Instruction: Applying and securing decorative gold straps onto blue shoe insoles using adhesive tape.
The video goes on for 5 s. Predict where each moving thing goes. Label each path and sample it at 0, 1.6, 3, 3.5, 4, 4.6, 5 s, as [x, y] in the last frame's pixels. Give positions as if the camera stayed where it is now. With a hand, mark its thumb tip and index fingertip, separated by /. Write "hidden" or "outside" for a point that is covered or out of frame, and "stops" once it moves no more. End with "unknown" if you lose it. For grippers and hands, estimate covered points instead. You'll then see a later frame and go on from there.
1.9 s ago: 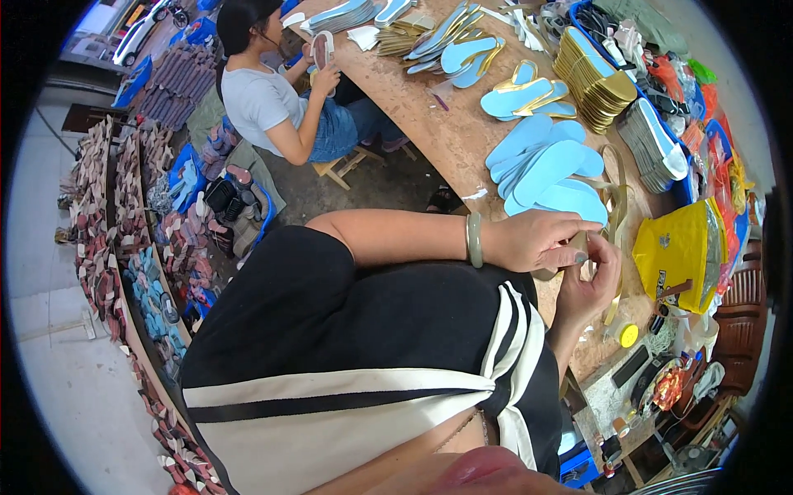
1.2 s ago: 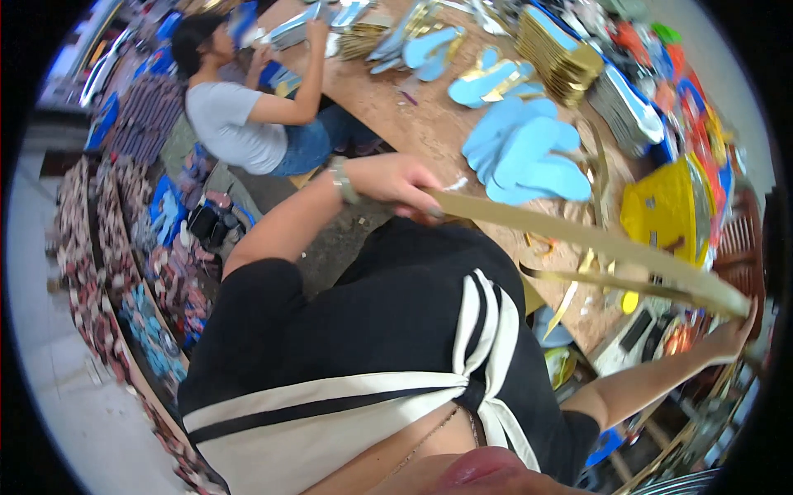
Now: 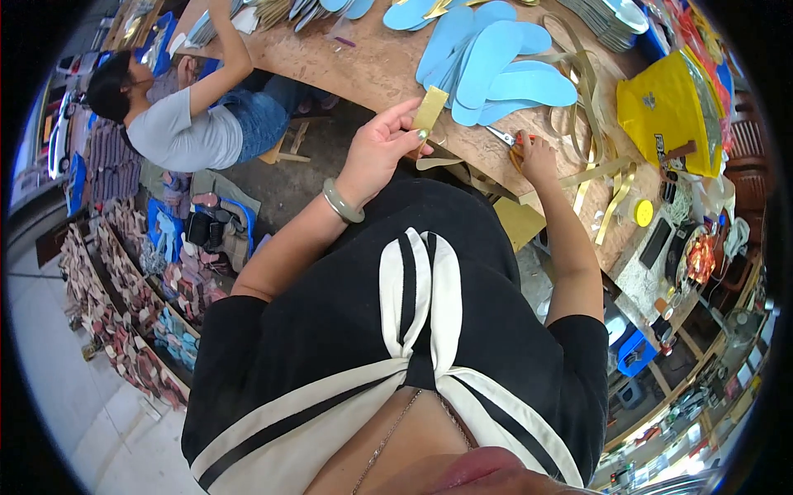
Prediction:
long gold strap: [430, 114] [452, 176] [676, 196] [622, 170] [541, 169] [515, 161] [513, 162]
orange-handled scissors: [512, 145] [526, 152] [566, 144] stops
left hand: [419, 133]/[423, 106] [401, 149]/[408, 140] [508, 166]/[492, 184] [495, 152]/[505, 133] [466, 110]/[485, 86] [466, 108]/[493, 92] [462, 105]/[490, 86]

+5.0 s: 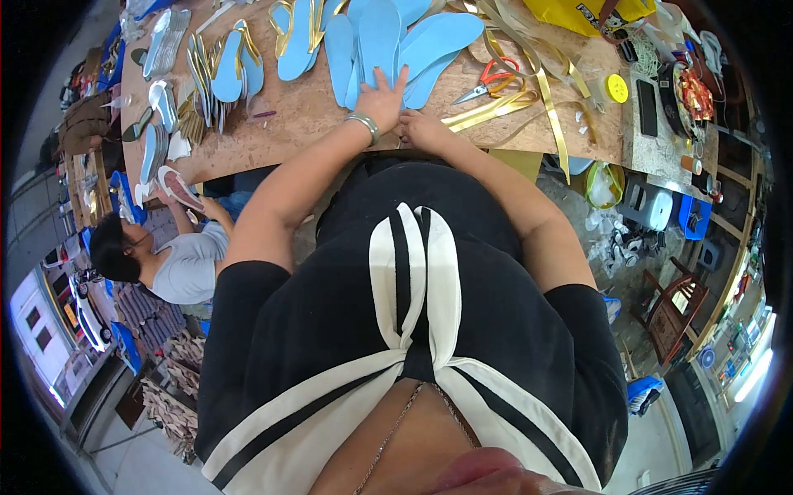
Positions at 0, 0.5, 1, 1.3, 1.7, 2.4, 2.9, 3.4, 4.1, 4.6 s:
long gold strap: [471, 119] [432, 130] [437, 138] [444, 125] [441, 70] [432, 122] [442, 156] [357, 63] [373, 86] [388, 151]
light blue insole: [379, 42] [350, 47] [371, 49] [348, 72] [368, 81] [344, 100] [358, 100] [315, 103] [319, 113] [342, 123]
left hand: [392, 102]/[403, 70] [340, 114]/[353, 92] [323, 98]/[324, 75] [318, 54]/[357, 30] [355, 66]/[355, 41] [339, 100]/[336, 64] [357, 128]/[363, 72] [281, 104]/[342, 37] [311, 132]/[343, 71] [322, 107]/[341, 78]
right hand: [405, 141]/[402, 135] [393, 61]/[378, 66] [398, 43]/[388, 47] [399, 84]/[392, 86] [434, 38]/[423, 24] [406, 69]/[395, 62] [400, 77]/[390, 62] [395, 87]/[385, 83] [382, 129]/[384, 127] [369, 91]/[363, 98]

